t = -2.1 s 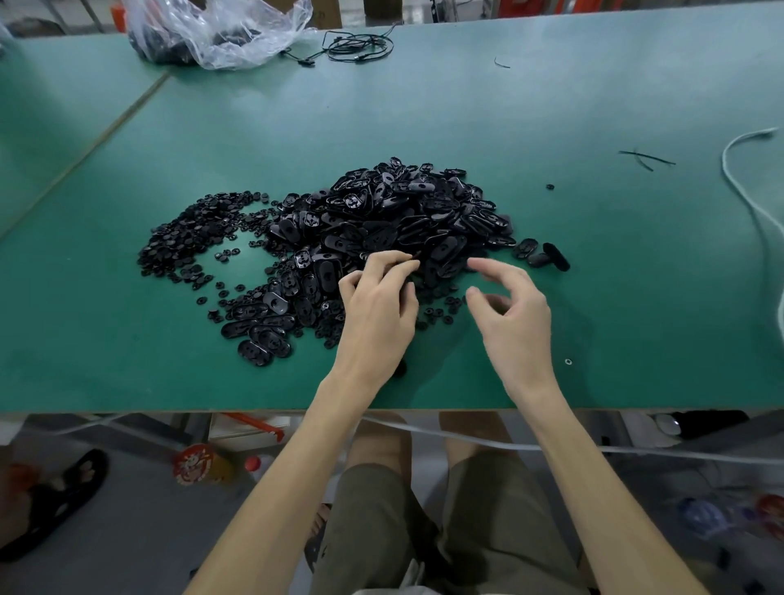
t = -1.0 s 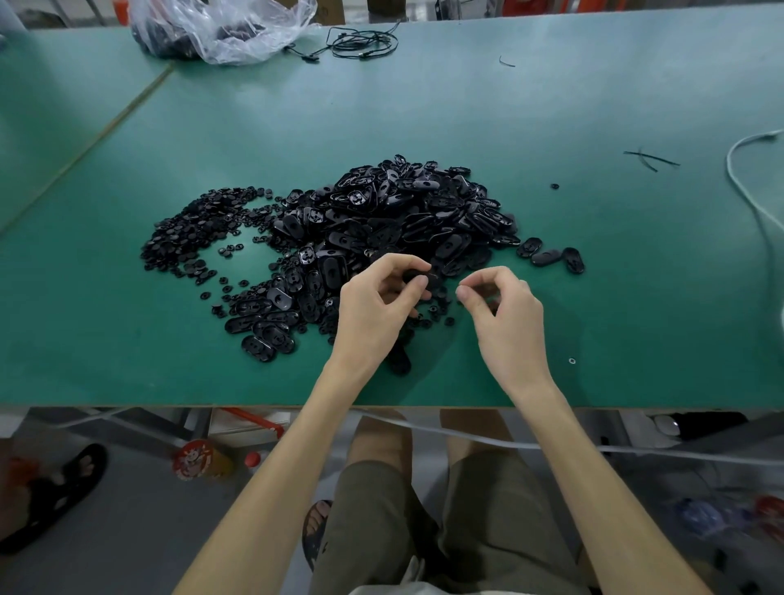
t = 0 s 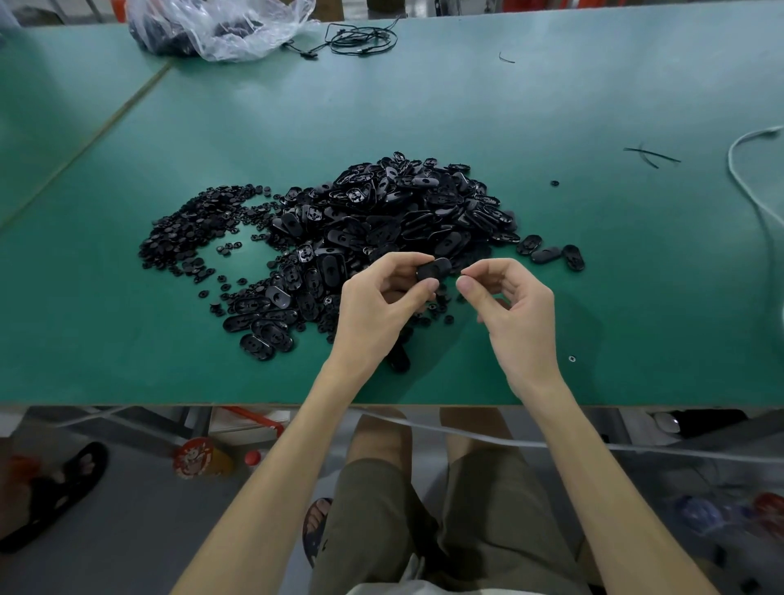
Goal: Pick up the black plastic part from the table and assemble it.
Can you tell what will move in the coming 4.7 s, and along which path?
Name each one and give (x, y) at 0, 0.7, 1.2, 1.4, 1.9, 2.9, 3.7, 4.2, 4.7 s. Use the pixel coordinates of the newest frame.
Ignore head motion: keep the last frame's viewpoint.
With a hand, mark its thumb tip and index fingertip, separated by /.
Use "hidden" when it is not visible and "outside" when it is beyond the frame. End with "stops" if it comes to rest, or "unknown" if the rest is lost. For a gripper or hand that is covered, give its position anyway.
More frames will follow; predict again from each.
black oval plastic part: (434, 269) (432, 268) (446, 276) (449, 277) (451, 282) (436, 280) (440, 282) (438, 287) (428, 290)
left hand: (430, 284)/(427, 264) (429, 284)/(424, 261) (446, 296)/(440, 271) (449, 297)/(442, 272) (443, 298)/(447, 276) (435, 286)/(436, 267) (438, 291)/(440, 273) (433, 293)/(442, 275) (422, 297)/(439, 284)
right hand: (458, 280)/(466, 275) (450, 290)/(461, 279) (455, 282)/(462, 279) (452, 284)/(459, 282) (446, 291)/(469, 263) (427, 310)/(447, 309) (446, 288)/(452, 283) (446, 290)/(453, 287) (437, 299)/(445, 296)

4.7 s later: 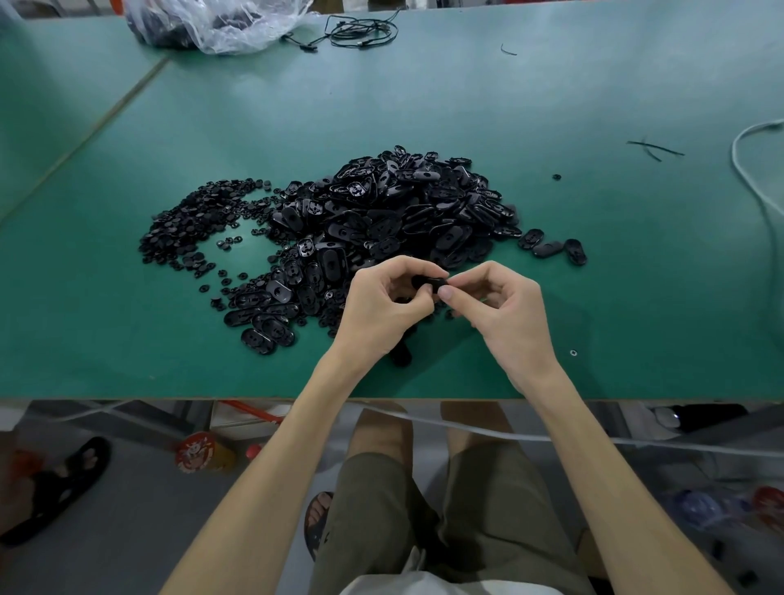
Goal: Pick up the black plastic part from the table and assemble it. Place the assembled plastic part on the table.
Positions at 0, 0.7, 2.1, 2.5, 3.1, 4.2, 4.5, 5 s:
black oval plastic part: (430, 283) (439, 280) (529, 246) stops
black oval plastic part: hidden hidden hidden hidden (415, 253) (444, 269) stops
left hand: (424, 291)/(441, 277) (432, 283)/(442, 268) (443, 292)/(440, 265) (441, 292)/(431, 275) (403, 268)/(412, 257) (432, 282)/(429, 261) stops
right hand: (439, 292)/(447, 289) (451, 287)/(456, 273) (492, 269)/(505, 237) (468, 284)/(466, 259) (446, 298)/(443, 293) (457, 285)/(458, 269) (455, 283)/(464, 276) (457, 282)/(466, 275)

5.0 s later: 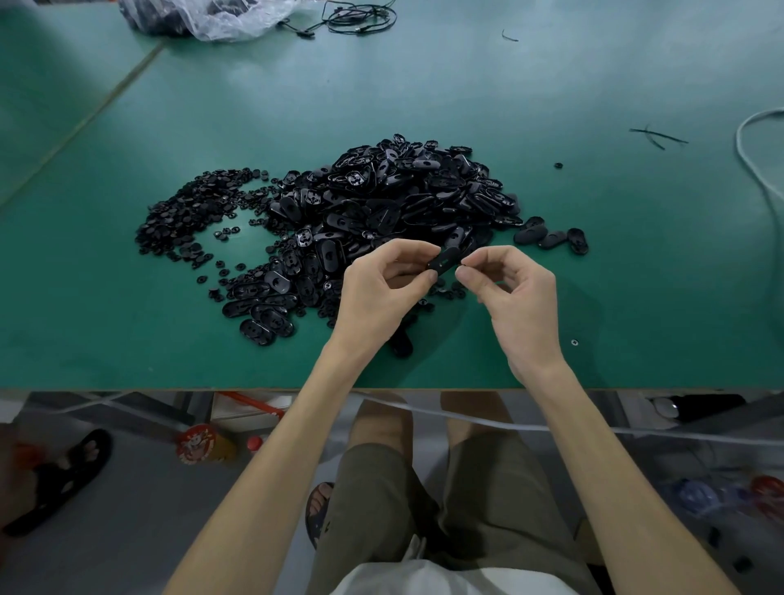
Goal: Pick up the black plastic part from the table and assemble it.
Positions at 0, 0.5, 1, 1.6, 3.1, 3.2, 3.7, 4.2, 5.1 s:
black oval plastic part: (443, 259) (448, 261) (450, 262) (446, 265) (443, 265) (442, 264) (439, 268) (432, 271) (495, 235)
left hand: (432, 277)/(433, 254) (436, 277)/(435, 256) (439, 278)/(442, 258) (437, 277)/(442, 257) (430, 275)/(432, 261) (432, 275)/(432, 261) (433, 275)/(433, 261) (427, 281)/(433, 267) (413, 262)/(425, 244)
right hand: (457, 272)/(465, 265) (454, 273)/(460, 265) (454, 271)/(461, 266) (453, 271)/(457, 268) (454, 273)/(446, 254) (452, 274)/(445, 254) (450, 278)/(444, 258) (445, 281)/(443, 269) (510, 257)/(511, 224)

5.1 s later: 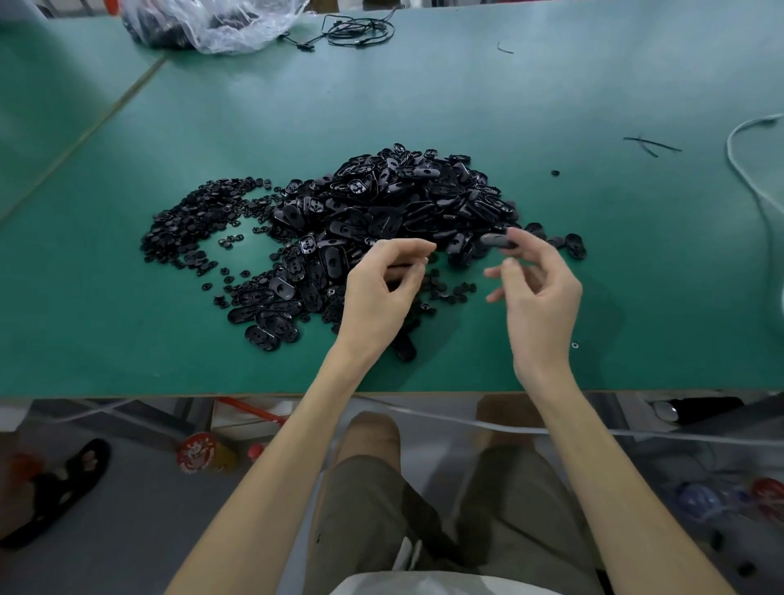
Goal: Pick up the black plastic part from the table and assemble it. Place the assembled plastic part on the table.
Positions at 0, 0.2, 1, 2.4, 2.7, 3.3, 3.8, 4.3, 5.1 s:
black oval plastic part: (496, 240) (532, 228) (541, 244) stops
black oval plastic part: hidden hidden (458, 251) (463, 253) (451, 273) (450, 276) (449, 274) (444, 273) (438, 277)
left hand: (416, 268)/(428, 250) (434, 284)/(441, 266) (443, 282)/(439, 279) (432, 270)/(431, 258) (437, 270)/(437, 265) (435, 271)/(434, 269) (440, 274)/(436, 275) (432, 278)/(423, 284) (444, 288)/(439, 269)
right hand: (510, 262)/(511, 231) (507, 268)/(539, 228) (451, 265)/(452, 242) (470, 265)/(468, 243) (457, 282)/(456, 270) (462, 280)/(456, 270) (460, 280)/(457, 270) (456, 286)/(453, 271) (456, 286)/(447, 272)

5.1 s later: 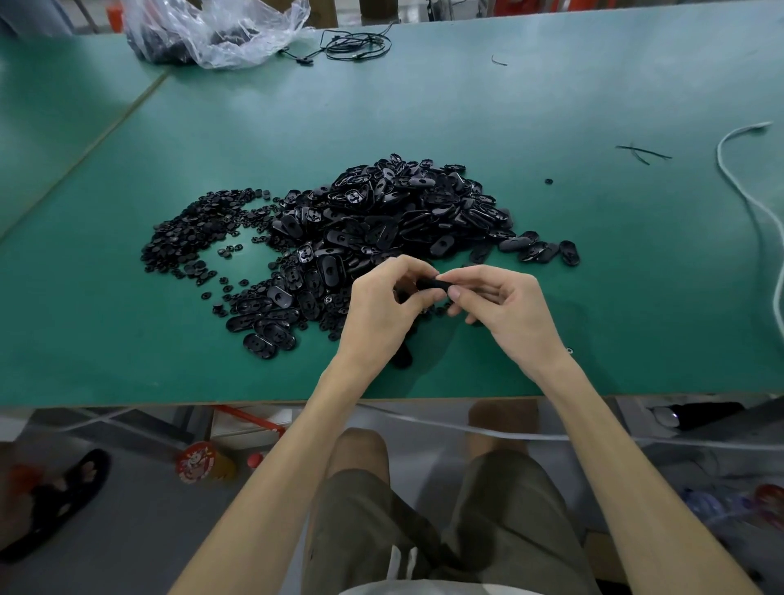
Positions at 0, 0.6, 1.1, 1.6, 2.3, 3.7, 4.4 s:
black oval plastic part: (480, 253) (480, 253) (480, 253) (480, 253) hidden (465, 266) (453, 279)
right hand: (451, 293)/(441, 279) (454, 288)/(452, 283) (448, 294)/(447, 289) (452, 288)/(451, 284) (461, 285)/(459, 278) (473, 274)/(472, 264) (461, 283)/(458, 268)

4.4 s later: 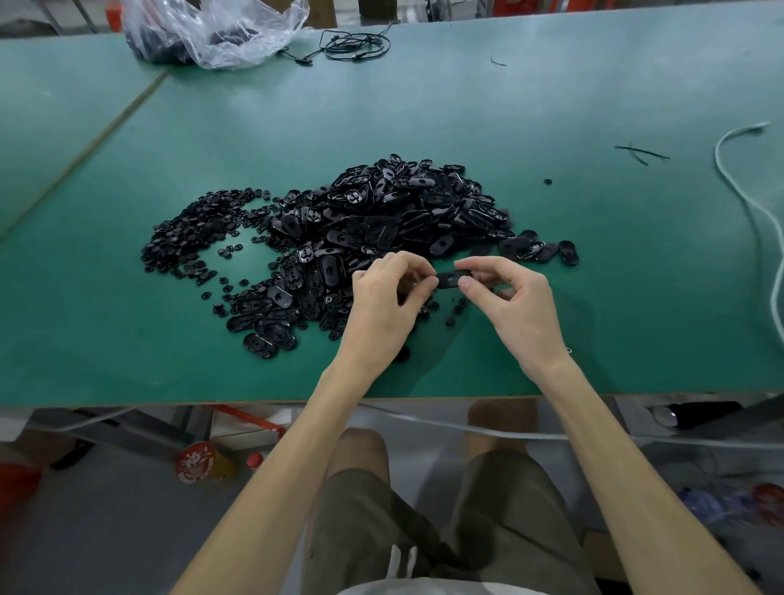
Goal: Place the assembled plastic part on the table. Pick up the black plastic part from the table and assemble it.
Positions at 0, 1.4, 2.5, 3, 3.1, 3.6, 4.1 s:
black oval plastic part: (452, 278) (448, 280) (441, 282) (437, 274) (442, 279) (431, 293) (428, 294)
left hand: (432, 282)/(431, 278) (429, 284)/(433, 278) (438, 290)/(432, 274) (433, 283)/(443, 258) (437, 287)/(440, 261) (437, 298)/(444, 286) (433, 303)/(444, 289)
right hand: (461, 283)/(457, 267) (448, 294)/(459, 285) (446, 303)/(458, 293) (451, 284)/(453, 275) (451, 283)/(453, 275) (450, 291)/(455, 287) (444, 300)/(453, 291)

